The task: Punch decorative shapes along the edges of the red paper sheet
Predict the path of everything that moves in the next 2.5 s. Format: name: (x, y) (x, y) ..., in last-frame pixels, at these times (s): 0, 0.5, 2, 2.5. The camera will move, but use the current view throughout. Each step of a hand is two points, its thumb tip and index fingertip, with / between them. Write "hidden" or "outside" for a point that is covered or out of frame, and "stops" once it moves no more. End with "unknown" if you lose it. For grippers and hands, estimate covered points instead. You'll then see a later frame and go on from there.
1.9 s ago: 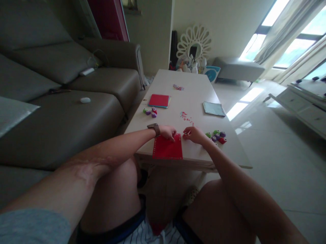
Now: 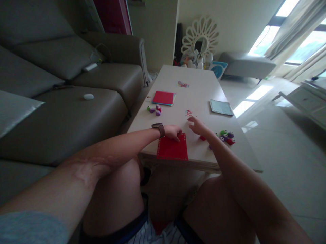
left hand: (179, 142)/(177, 138) (179, 142)/(177, 139) (175, 133)/(174, 132) (168, 134)/(174, 125)
right hand: (191, 126)/(187, 120) (199, 131)/(197, 128) (198, 146)/(190, 137) (198, 146)/(190, 139)

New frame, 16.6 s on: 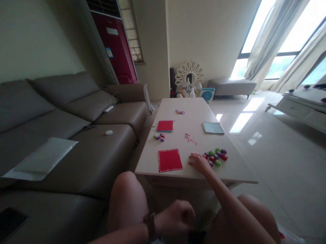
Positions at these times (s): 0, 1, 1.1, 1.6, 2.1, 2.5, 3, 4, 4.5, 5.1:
purple craft punch: (162, 140) (162, 140) (162, 140) (162, 140) (162, 140) (163, 140) (164, 141) (178, 151) (185, 150) (185, 151)
left hand: (197, 224)/(195, 216) (184, 168)/(186, 167) (184, 168)/(185, 168) (191, 191)/(186, 192) (178, 158)/(181, 157) (163, 144)/(165, 141) (162, 142)/(164, 139) (178, 153)/(179, 146) (172, 153)/(172, 148) (174, 156)/(174, 150)
right hand: (190, 162)/(189, 157) (186, 150)/(183, 148) (187, 150)/(184, 148) (190, 155)/(187, 154) (190, 156)/(187, 154) (189, 154)/(186, 153) (188, 152)/(185, 151) (181, 155)/(178, 149) (187, 152)/(184, 149) (187, 154)/(184, 151)

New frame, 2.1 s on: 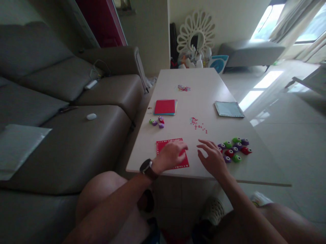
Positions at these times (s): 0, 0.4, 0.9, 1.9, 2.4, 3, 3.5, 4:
purple craft punch: (161, 125) (162, 126) (163, 127) (184, 144) (193, 141) (193, 143) (192, 144) (190, 144)
left hand: (184, 153)/(188, 152) (162, 132)/(165, 127) (161, 129)/(164, 125) (184, 147)/(186, 137) (175, 144)/(175, 137) (177, 147)/(177, 139) (177, 147)/(179, 141) (178, 143)/(182, 139)
right hand: (200, 150)/(196, 148) (198, 146)/(194, 145) (196, 143)/(192, 142) (187, 149)/(183, 141) (195, 144)/(191, 140) (195, 146)/(191, 143) stops

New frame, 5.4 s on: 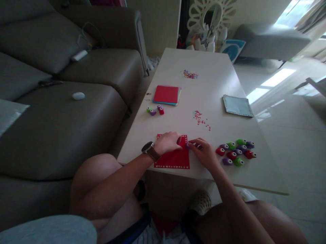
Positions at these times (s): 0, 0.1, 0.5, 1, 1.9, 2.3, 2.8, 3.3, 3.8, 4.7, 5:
purple craft punch: (188, 144) (188, 144) (187, 145) (187, 144) (198, 140) (203, 142) (207, 142) (214, 140) hidden hidden hidden
left hand: (181, 148)/(178, 145) (182, 147)/(178, 145) (186, 150)/(179, 146) (189, 142)/(180, 144) (182, 149)/(179, 145) (182, 150)/(179, 145) (182, 149)/(179, 144) (182, 149)/(179, 145) (175, 141)/(173, 139) (156, 121)/(153, 111) (154, 120)/(150, 113)
right hand: (189, 144)/(187, 144) (189, 143)/(187, 144) (188, 143)/(186, 144) (185, 143)/(187, 145) (197, 141)/(195, 138) (201, 143)/(197, 140) (205, 141)/(200, 134) (214, 142)/(207, 139) (200, 144)/(196, 143) stops

